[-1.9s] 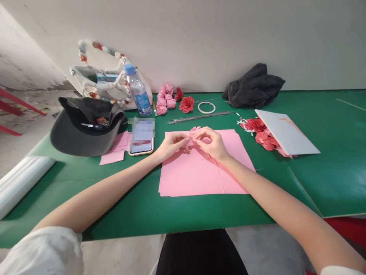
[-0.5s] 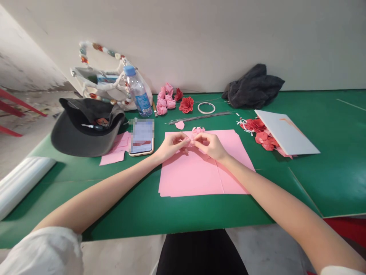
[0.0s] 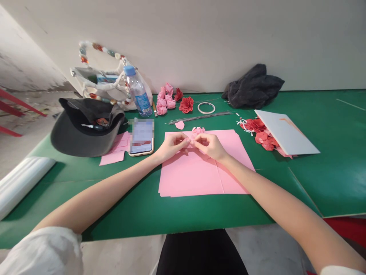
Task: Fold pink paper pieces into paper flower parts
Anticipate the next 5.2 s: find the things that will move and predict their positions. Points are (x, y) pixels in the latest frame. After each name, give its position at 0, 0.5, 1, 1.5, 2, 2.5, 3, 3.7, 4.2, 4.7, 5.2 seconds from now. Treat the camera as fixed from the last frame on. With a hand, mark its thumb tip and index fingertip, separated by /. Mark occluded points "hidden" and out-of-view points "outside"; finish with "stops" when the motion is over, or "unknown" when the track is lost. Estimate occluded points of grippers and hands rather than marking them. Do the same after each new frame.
right hand: (191, 143)/(193, 146) (191, 146)/(194, 148) (194, 146)/(195, 149) (195, 145)/(190, 145) (192, 146)/(190, 148) (191, 147)/(193, 146) (190, 148)/(197, 145) (192, 145)/(195, 135) (193, 144)/(196, 136) (197, 136)/(196, 133) (195, 140)/(194, 138)

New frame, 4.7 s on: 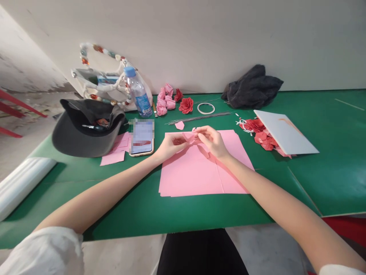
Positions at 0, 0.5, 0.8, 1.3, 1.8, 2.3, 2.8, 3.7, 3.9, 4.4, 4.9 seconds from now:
left hand: (191, 145)/(190, 145) (193, 145)/(191, 149) (193, 145)/(194, 147) (192, 144)/(193, 147) (191, 142)/(192, 146) (193, 145)/(191, 150) (193, 143)/(191, 146) (192, 142)/(191, 144) (191, 141)/(189, 143) (185, 132)/(187, 137) (196, 160)/(196, 150)
right hand: (197, 137)/(196, 134) (195, 140)/(194, 138) (197, 140)/(193, 140) (196, 141)/(192, 141) (196, 142)/(192, 142) (194, 141)/(195, 145) (194, 145)/(194, 149) (195, 143)/(193, 146) (195, 144)/(194, 147) (195, 138)/(195, 140) (202, 132)/(201, 128)

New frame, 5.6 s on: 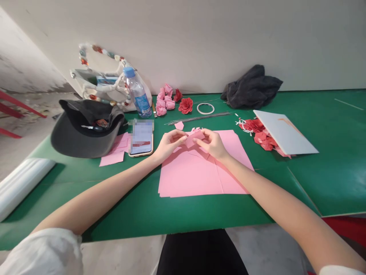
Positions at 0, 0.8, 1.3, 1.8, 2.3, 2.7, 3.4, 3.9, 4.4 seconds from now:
left hand: (188, 138)/(187, 138) (194, 148)/(189, 148) (193, 145)/(191, 147) (192, 145)/(191, 147) (193, 145)/(190, 148) (192, 145)/(190, 148) (191, 141)/(189, 144) stops
right hand: (194, 140)/(195, 137) (191, 144)/(192, 145) (192, 140)/(193, 142) (192, 141)/(193, 142) (192, 141)/(193, 142) (192, 141)/(193, 143) (194, 139)/(197, 137) (193, 141)/(194, 142) (191, 144)/(192, 142)

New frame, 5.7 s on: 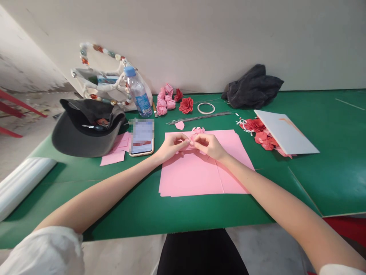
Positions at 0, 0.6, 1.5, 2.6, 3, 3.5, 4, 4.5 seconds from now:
left hand: (192, 141)/(189, 145) (188, 136)/(186, 139) (188, 138)/(187, 135) (189, 138)/(186, 136) (189, 138)/(186, 136) (192, 144)/(187, 141) (193, 146)/(188, 144) (193, 144)/(189, 144)
right hand: (190, 144)/(195, 147) (196, 139)/(198, 143) (193, 143)/(191, 145) (191, 146)/(199, 144) (191, 146)/(199, 143) (192, 144)/(203, 143) (192, 143)/(204, 144) (192, 143)/(197, 136)

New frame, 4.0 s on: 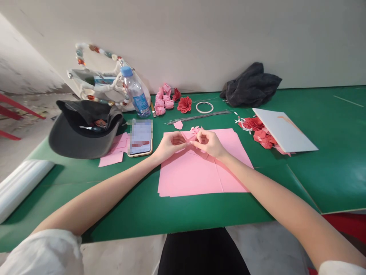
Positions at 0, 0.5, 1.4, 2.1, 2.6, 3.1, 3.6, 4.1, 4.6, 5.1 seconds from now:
left hand: (192, 146)/(186, 144) (191, 144)/(188, 144) (192, 144)/(192, 146) (192, 145)/(193, 148) (192, 144)/(193, 147) (191, 145)/(192, 149) (191, 143)/(190, 146) stops
right hand: (191, 143)/(203, 143) (190, 143)/(195, 136) (193, 140)/(191, 140) (193, 140)/(192, 142) stops

